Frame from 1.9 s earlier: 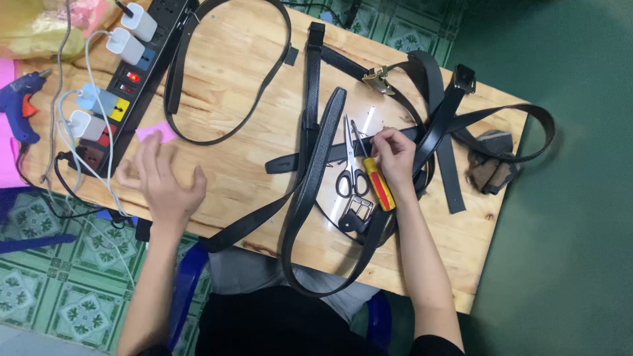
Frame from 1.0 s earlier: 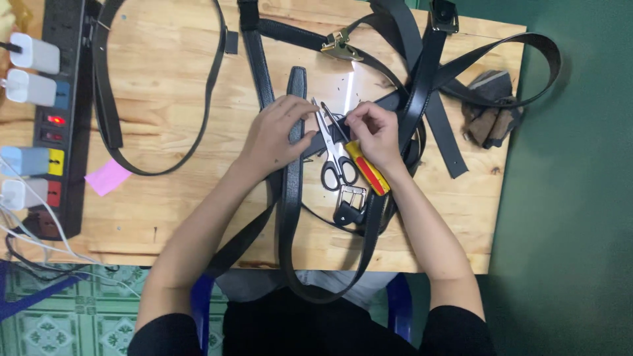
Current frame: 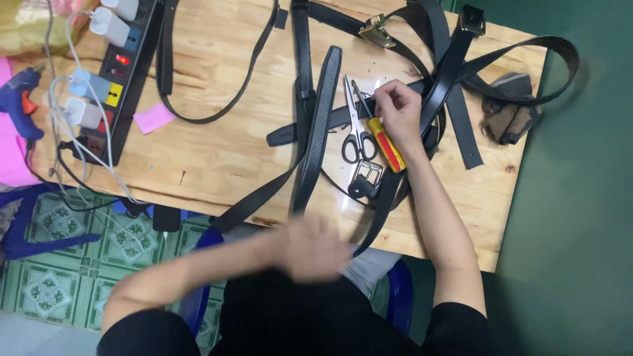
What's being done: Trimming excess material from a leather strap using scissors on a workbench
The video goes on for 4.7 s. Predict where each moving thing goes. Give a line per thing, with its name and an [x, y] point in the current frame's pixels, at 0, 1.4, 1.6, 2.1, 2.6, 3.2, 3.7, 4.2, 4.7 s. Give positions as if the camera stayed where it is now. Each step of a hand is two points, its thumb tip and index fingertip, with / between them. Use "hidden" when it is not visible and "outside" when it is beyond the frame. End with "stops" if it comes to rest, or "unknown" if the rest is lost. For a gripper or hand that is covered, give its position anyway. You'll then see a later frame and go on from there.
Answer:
black-handled scissors: [355, 127] [355, 127] [355, 132] [349, 131] [351, 135] [356, 137] [357, 101] [360, 94] [358, 89]
left hand: [342, 238]/[346, 235] [342, 103]/[355, 72] [340, 102]/[349, 87] [329, 100]/[334, 99] [338, 114]/[341, 105] [352, 104]/[348, 112] [331, 82]/[338, 83] [329, 75]/[331, 82] [328, 75]/[327, 83]
right hand: [377, 90]/[374, 96] [370, 95]/[368, 101] [370, 95]/[367, 100] [371, 97]/[368, 101] [373, 95]/[368, 99] [372, 93]/[370, 102] [371, 95]/[372, 95] [390, 91]/[396, 73] [391, 87]/[382, 83]

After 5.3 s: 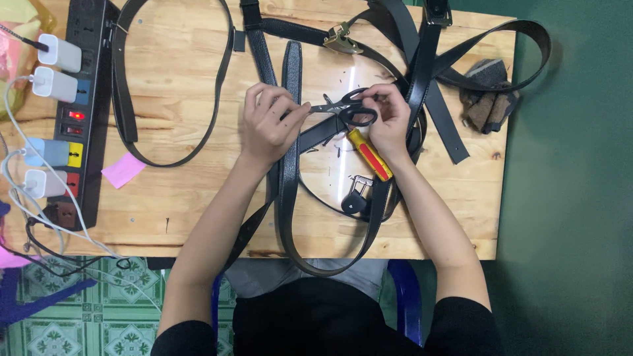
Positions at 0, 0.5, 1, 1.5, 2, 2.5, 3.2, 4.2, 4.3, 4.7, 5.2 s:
black-handled scissors: [338, 108] [331, 108] [328, 106] [332, 108] [332, 108] [330, 98] [340, 86] stops
black leather strap with punched holes: [251, 223] [251, 223] [251, 223] [251, 223] [251, 223] [251, 223] [251, 223] [251, 223] [252, 224] [217, 195] [223, 183]
left hand: [310, 104]/[309, 107] [310, 102]/[309, 106] [310, 105]/[308, 101] [309, 107]/[309, 84] [306, 102]/[304, 84] [304, 93]/[276, 80] [270, 91]/[245, 66] [255, 226]/[247, 205] [259, 232]/[256, 215] [212, 216]/[207, 209] [224, 185]/[232, 152]
right hand: [368, 95]/[369, 93] [358, 112]/[360, 86] [338, 156]/[360, 74] [348, 143]/[362, 80] [345, 133]/[355, 89] [337, 124]/[350, 102] [343, 105]/[356, 89] [340, 108]/[352, 93] [340, 110]/[352, 93] [343, 110]/[353, 96] [347, 111]/[359, 97]

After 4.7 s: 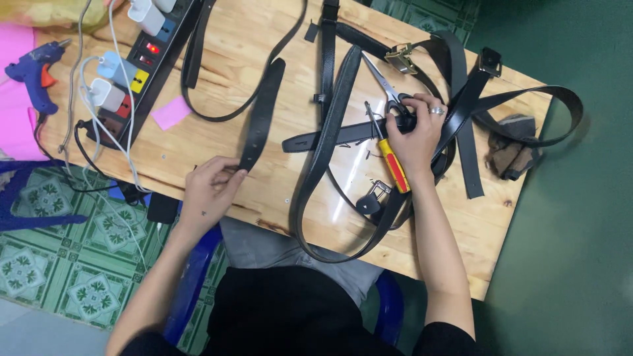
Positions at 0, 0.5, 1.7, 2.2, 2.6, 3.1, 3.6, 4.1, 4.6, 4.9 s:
black-handled scissors: [392, 96] [400, 95] [428, 77] [407, 99] [396, 91] [406, 84] [411, 84] [405, 85] [412, 81] [416, 81]
black leather strap with punched holes: [249, 158] [271, 140] [322, 99] [323, 103] [320, 105] [329, 97] [326, 109] [327, 112] [328, 109] [335, 114]
left hand: [244, 171]/[243, 164] [282, 135]/[298, 108] [343, 61]/[343, 68] [346, 65]/[351, 66] [343, 66]/[354, 63] [345, 59]/[357, 54] [350, 66]/[355, 60] [348, 70]/[354, 64] [345, 74]/[351, 68] [355, 79]/[359, 74]
right hand: [389, 114]/[404, 103] [392, 116]/[408, 106] [421, 110]/[432, 106] [407, 125]/[413, 124] [394, 114]/[406, 110] [399, 116]/[414, 114] [400, 112]/[414, 110] [400, 115]/[412, 108] [407, 112]/[416, 108] [411, 110]/[421, 101]

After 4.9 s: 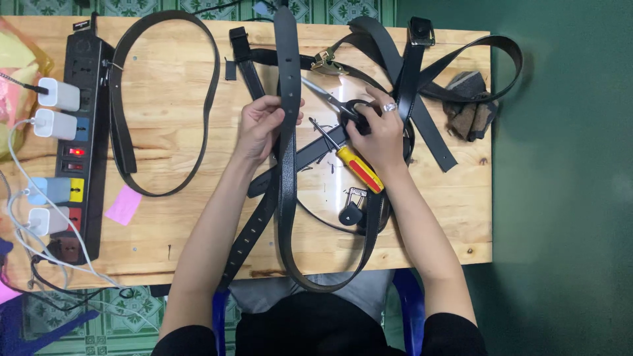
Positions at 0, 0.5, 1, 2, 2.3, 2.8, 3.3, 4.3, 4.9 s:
black-handled scissors: [339, 105] [343, 106] [360, 100] stops
black leather strap with punched holes: [283, 144] [285, 144] [302, 145] [307, 156] [303, 152] [308, 151] stops
left hand: [285, 111]/[288, 103] [292, 112]/[294, 100] [318, 132]/[323, 112] [314, 135]/[327, 119] [314, 133]/[320, 103] [312, 142]/[331, 120] [322, 132]/[329, 124] stops
right hand: [353, 119]/[359, 108] [354, 122]/[356, 122] [335, 124]/[333, 122] [338, 126]/[340, 126] [337, 125]/[340, 129] [333, 125]/[338, 126] [333, 128]/[338, 129] [336, 136]/[341, 138] [340, 122]/[337, 121]

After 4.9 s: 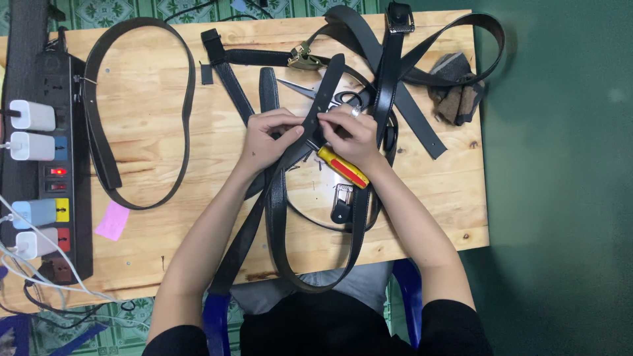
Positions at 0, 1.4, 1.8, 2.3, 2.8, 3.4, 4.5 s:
black leather strap with punched holes: [294, 152] [293, 157] [294, 161] [296, 157] [268, 150] [256, 149] [244, 152]
left hand: [302, 127]/[307, 119] [311, 134]/[313, 125] [314, 138]/[318, 127] [310, 130]/[315, 125] [277, 112]/[285, 102] [254, 113]/[263, 109] [241, 107]/[256, 92]
right hand: [321, 119]/[317, 118] [316, 127]/[320, 126] [319, 126]/[323, 129] [324, 129]/[329, 131] [328, 113]/[322, 113] [346, 117]/[346, 110] [334, 111]/[339, 107]

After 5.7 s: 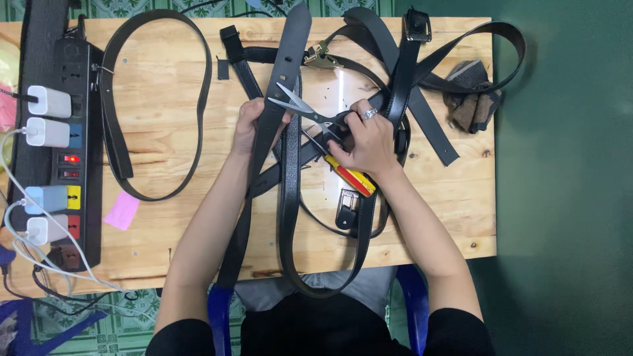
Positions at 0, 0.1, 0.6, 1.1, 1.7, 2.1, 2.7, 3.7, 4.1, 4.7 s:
black-handled scissors: [318, 118] [319, 118] [326, 112] [334, 110] [335, 101] [381, 97] [389, 95] [346, 104] [359, 109] [329, 104]
black leather strap with punched holes: [261, 148] [261, 148] [281, 145] [268, 152] [272, 151] [274, 163] [283, 167] [281, 159] [284, 160] [282, 153]
left hand: [266, 103]/[274, 110] [266, 102]/[273, 111] [284, 111]/[288, 111] [281, 111]/[273, 92] [292, 107]/[284, 88] [313, 119]/[307, 98] [305, 148]/[315, 137] [300, 111]/[292, 88] [300, 107]/[301, 95] [292, 111]/[294, 105]
right hand: [328, 141]/[347, 131] [328, 141]/[347, 131] [334, 139]/[353, 129] [340, 133]/[357, 128] [339, 126]/[356, 120] [337, 117]/[360, 108] [347, 108]/[370, 105] [331, 122]/[341, 123] [346, 144]/[341, 140] [335, 125]/[348, 127]

